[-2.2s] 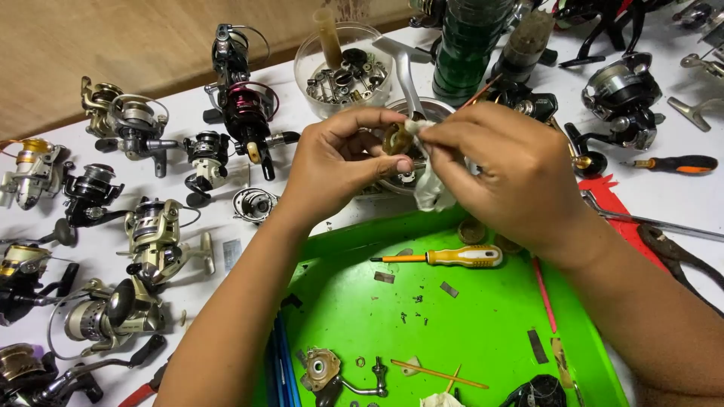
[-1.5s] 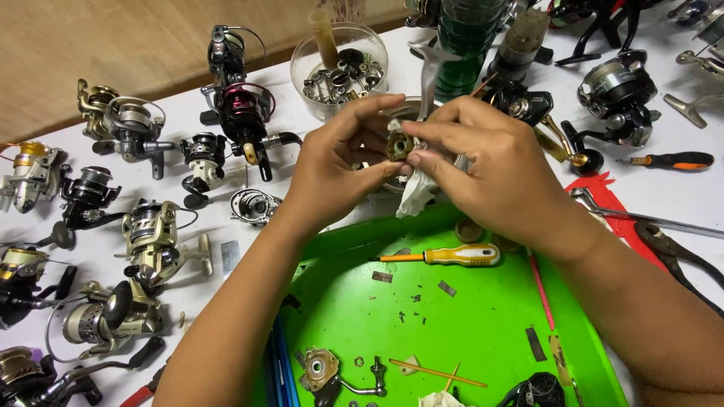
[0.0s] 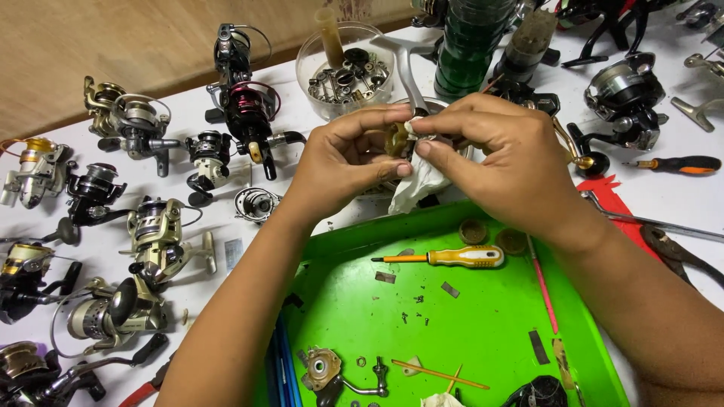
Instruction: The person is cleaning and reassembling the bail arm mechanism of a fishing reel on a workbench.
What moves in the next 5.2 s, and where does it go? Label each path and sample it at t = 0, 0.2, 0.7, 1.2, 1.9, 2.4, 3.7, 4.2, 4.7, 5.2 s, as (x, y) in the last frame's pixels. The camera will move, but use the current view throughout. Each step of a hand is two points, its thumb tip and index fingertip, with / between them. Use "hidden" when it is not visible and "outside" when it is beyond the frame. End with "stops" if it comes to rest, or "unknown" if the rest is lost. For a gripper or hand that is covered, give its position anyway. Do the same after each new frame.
white cleaning cloth: (416, 181) (413, 181) (409, 186) (414, 145) (427, 188) (438, 195) (442, 141) (434, 154) (422, 142) (452, 169)
left hand: (408, 172)/(406, 117) (409, 169)/(407, 118) (403, 168)/(397, 123) (404, 167)/(392, 131) (410, 175)/(401, 130) (404, 171)/(394, 123) (404, 171)/(401, 127) (410, 179)/(405, 129) (401, 167)/(391, 119) (401, 170)/(395, 122)
right hand: (421, 144)/(414, 122) (418, 142)/(415, 129) (413, 163)/(400, 153) (413, 155)/(402, 144) (424, 146)/(424, 143) (421, 155)/(415, 140) (445, 139)/(438, 133) (437, 158)/(437, 144) (431, 142)/(428, 137) (427, 157)/(421, 139)

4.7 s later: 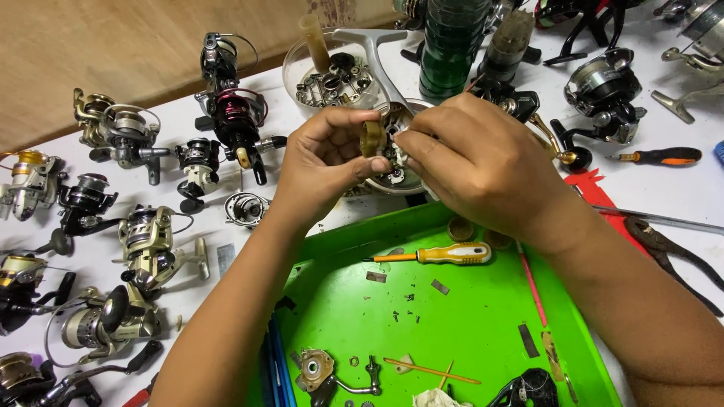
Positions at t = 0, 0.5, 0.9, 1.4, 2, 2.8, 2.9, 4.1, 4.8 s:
silver fishing reel body with brass collar: (385, 120) (388, 121) (390, 126) (399, 137) (404, 138) (418, 142) (418, 142) (379, 112) (388, 120)
white cleaning cloth: (402, 141) (432, 167) (407, 133) (442, 137) (439, 132) (455, 135) (457, 135) (398, 126) (451, 156)
left hand: (385, 167)/(373, 120) (385, 169)/(377, 123) (392, 174)/(386, 128) (398, 180)/(396, 135) (398, 178)/(399, 139) (409, 185)/(411, 148) (409, 184)/(411, 148) (379, 150)/(366, 111) (382, 161)/(373, 118)
right hand: (410, 141)/(406, 136) (408, 156)/(401, 139) (414, 134)/(411, 125) (415, 131)/(427, 116) (419, 130)/(420, 110) (437, 133)/(442, 136) (439, 135)/(445, 136) (412, 136)/(397, 126) (432, 106)/(428, 102)

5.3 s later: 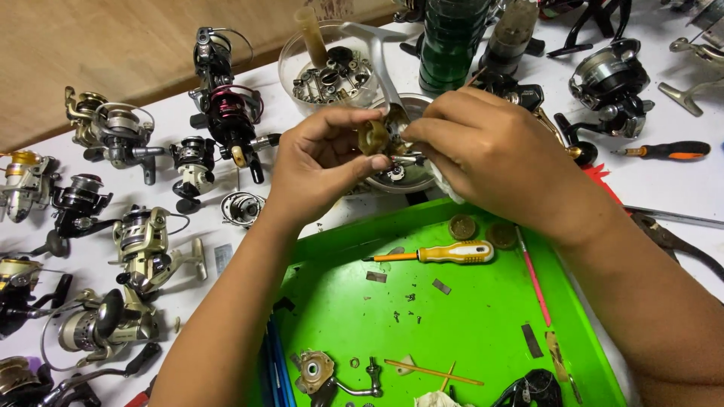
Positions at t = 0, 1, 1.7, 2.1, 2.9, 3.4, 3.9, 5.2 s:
silver fishing reel body with brass collar: (386, 121) (393, 119) (388, 117) (381, 114) (398, 119) (406, 127) (392, 113) (359, 97)
white cleaning cloth: (441, 176) (442, 176) (409, 153) (428, 162) (430, 183) (421, 185) (440, 148) (409, 293)
left hand: (386, 165)/(378, 116) (384, 162)/(381, 122) (386, 161)/(377, 116) (375, 150)/(368, 109) (393, 166)/(392, 124) (398, 173)/(400, 136) (381, 152)/(376, 115) (354, 132)/(344, 94)
right hand: (428, 138)/(407, 132) (414, 157)/(414, 138) (417, 147)/(408, 135) (418, 134)/(410, 116) (413, 117)/(411, 116) (426, 135)/(432, 146) (443, 108)/(454, 102) (431, 192)/(409, 182)

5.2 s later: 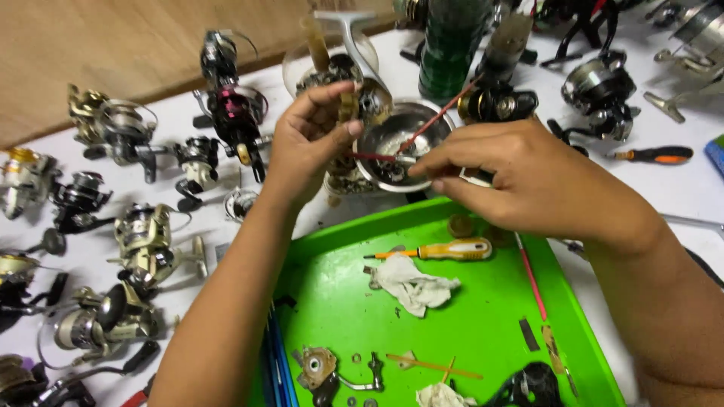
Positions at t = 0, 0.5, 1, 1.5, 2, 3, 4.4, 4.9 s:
silver fishing reel body with brass collar: (364, 95) (374, 114) (376, 114) (377, 111) (378, 107) (399, 121) (402, 122) (404, 125)
long wooden stick: (434, 366) (434, 366) (434, 366) (426, 354) (453, 311) (503, 98) (492, 112) (486, 105)
short wooden stick: (448, 374) (448, 374) (448, 374) (448, 374) (395, 354) (374, 302) stops
left hand: (359, 129)/(349, 92) (366, 130)/(357, 103) (367, 135)/(358, 108) (365, 142)/(358, 103) (366, 145)/(359, 105) (391, 169)/(384, 126) (392, 170)/(387, 126) (392, 172)/(390, 128)
right hand: (435, 184)/(413, 175) (457, 316)/(447, 309) (469, 354)/(466, 359) (476, 336)/(479, 344) (514, 275)/(495, 281) (437, 112)/(437, 110) (427, 119)/(428, 119) (425, 119)/(427, 118)

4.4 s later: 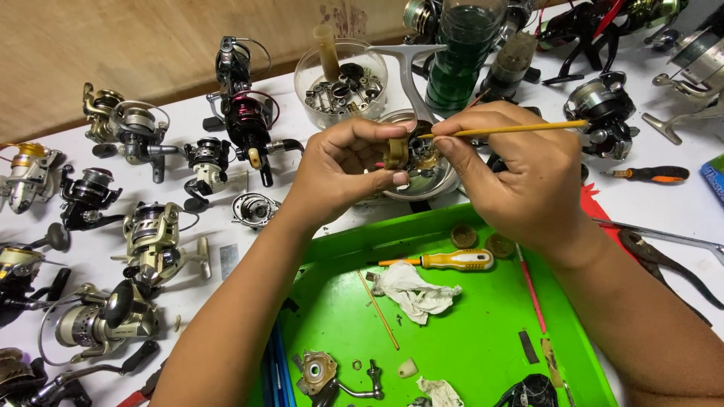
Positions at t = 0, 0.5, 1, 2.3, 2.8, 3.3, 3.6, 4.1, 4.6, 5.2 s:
long wooden stick: (503, 130) (498, 123) (486, 137) (503, 120) (492, 136) (515, 106) (502, 117) (500, 118) (485, 125) (491, 116)
right hand: (440, 134)/(441, 134) (438, 134)/(439, 132) (428, 145)/(429, 141) (445, 130)/(441, 130) (438, 138)/(437, 136) (454, 128)/(449, 131) (447, 135)/(443, 137) (445, 136)/(440, 137) (437, 146)/(430, 141) (442, 140)/(435, 142)

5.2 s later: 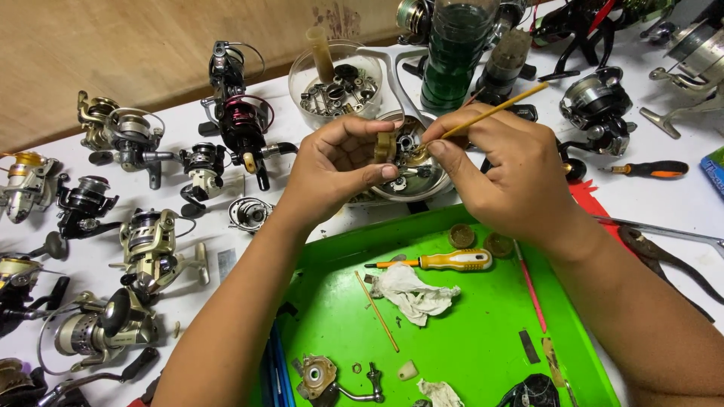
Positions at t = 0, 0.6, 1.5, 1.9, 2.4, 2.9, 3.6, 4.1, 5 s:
silver fishing reel body with brass collar: (403, 133) (385, 123) (381, 129) (378, 124) (380, 120) (405, 139) (349, 203) (342, 212) (340, 208)
white cleaning cloth: (414, 293) (414, 293) (414, 293) (414, 293) (414, 293) (414, 293) (405, 301) (443, 282) (475, 357)
long wooden stick: (484, 115) (433, 207) (398, 244) (412, 348) (422, 346) stops
left hand: (393, 174)/(388, 132) (381, 159)/(373, 118) (377, 151)/(362, 127) (373, 150)/(363, 115) (374, 156)/(366, 117) (392, 176)/(387, 130) (345, 248)/(331, 203) (336, 250)/(326, 213) (334, 241)/(326, 208)
right hand: (435, 140)/(428, 142) (423, 244)/(413, 246) (408, 283)/(406, 283) (444, 361)/(459, 356) (417, 299)/(402, 290) (445, 168)/(443, 117) (432, 320)/(399, 278) (453, 276)/(441, 267) (453, 199)/(454, 196)

